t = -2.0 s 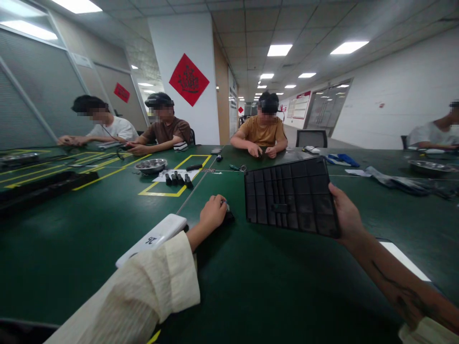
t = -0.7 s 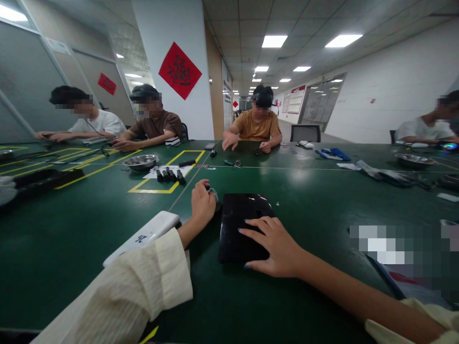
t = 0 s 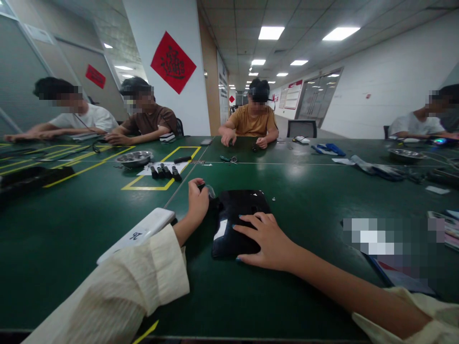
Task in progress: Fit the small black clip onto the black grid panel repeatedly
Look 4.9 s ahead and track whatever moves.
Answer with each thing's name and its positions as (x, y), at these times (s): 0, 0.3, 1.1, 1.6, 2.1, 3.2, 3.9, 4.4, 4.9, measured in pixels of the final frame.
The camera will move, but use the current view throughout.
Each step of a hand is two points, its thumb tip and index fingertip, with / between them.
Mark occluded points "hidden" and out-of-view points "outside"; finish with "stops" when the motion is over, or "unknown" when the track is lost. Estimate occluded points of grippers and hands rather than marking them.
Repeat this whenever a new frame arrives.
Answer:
small black clip with metal bracket: (212, 199) (212, 198) (243, 212) (263, 209) (263, 207) (262, 201) (253, 199) (259, 198) (255, 203)
left hand: (204, 188)/(202, 181) (204, 187)/(201, 183) (243, 203)/(237, 202) (228, 195)/(236, 201) (222, 197)/(228, 199) (227, 200)/(232, 200) stops
right hand: (240, 261)/(234, 228) (242, 262)/(234, 228) (247, 236)/(242, 218) (263, 212)/(268, 189) (276, 200)/(272, 182) (265, 203)/(259, 185) (256, 209)/(248, 192) (259, 209)/(254, 186) (254, 216)/(249, 191)

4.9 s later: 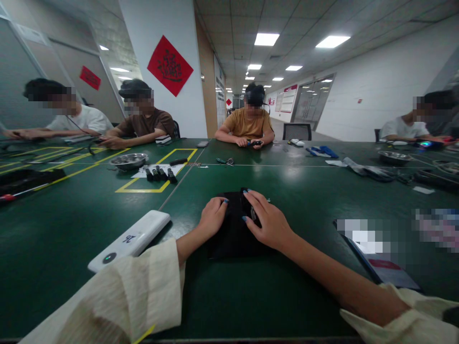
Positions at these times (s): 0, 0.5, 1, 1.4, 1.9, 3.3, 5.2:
black grid panel: (240, 226) (243, 226) (242, 226) (242, 226) (242, 226) (266, 211) (247, 215)
left hand: (224, 203)/(228, 202) (223, 202)/(227, 202) (236, 211)/(240, 212) (239, 220)/(247, 221) (241, 227)/(248, 225) (225, 198)/(225, 204) (233, 206)/(229, 213)
right hand: (249, 217)/(243, 193) (270, 206)/(261, 202) (270, 201)/(259, 200) (253, 230)/(240, 228) (251, 236)/(236, 230) (283, 207)/(260, 202) unknown

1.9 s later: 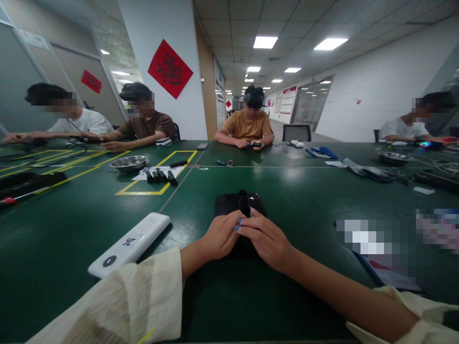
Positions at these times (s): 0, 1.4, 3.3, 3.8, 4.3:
black grid panel: (242, 227) (266, 213) (248, 217) stops
left hand: (241, 230)/(248, 228) (225, 200)/(225, 206) (233, 208)/(230, 215) (234, 210)/(231, 215) (234, 209)/(229, 219)
right hand: (251, 238)/(236, 232) (283, 209)/(260, 204) unknown

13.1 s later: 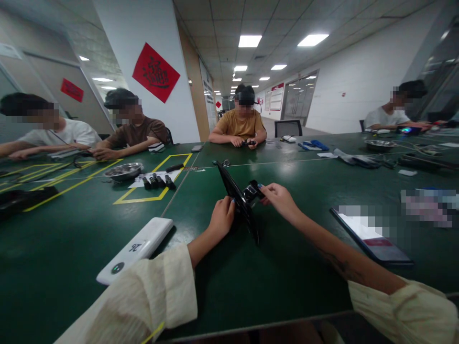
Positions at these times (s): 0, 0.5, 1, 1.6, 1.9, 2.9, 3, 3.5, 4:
black grid panel: (237, 201) (241, 213) (240, 214) (233, 214) (238, 211) (311, 183) (316, 182) (333, 182) (335, 181)
small black clip with metal bracket: (252, 192) (250, 189) (247, 189) (237, 189) (241, 195) (316, 170) (320, 169) (337, 168) (338, 168)
right hand: (263, 187)/(262, 194) (252, 189)/(250, 191) (249, 188)/(251, 191) (234, 193)/(244, 188) (210, 232)/(228, 209) (295, 189)/(305, 189) (300, 188)/(311, 189) (317, 185)/(328, 187) (320, 185)/(330, 188)

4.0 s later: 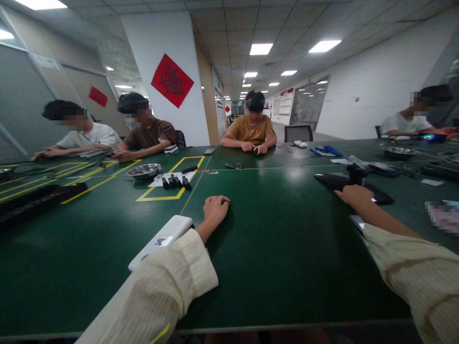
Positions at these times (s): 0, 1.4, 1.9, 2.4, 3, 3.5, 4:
black grid panel: (351, 187) hidden hidden (339, 191) (350, 189) stops
small black clip with metal bracket: (356, 174) hidden hidden (345, 182) (358, 175) (355, 175) (357, 171)

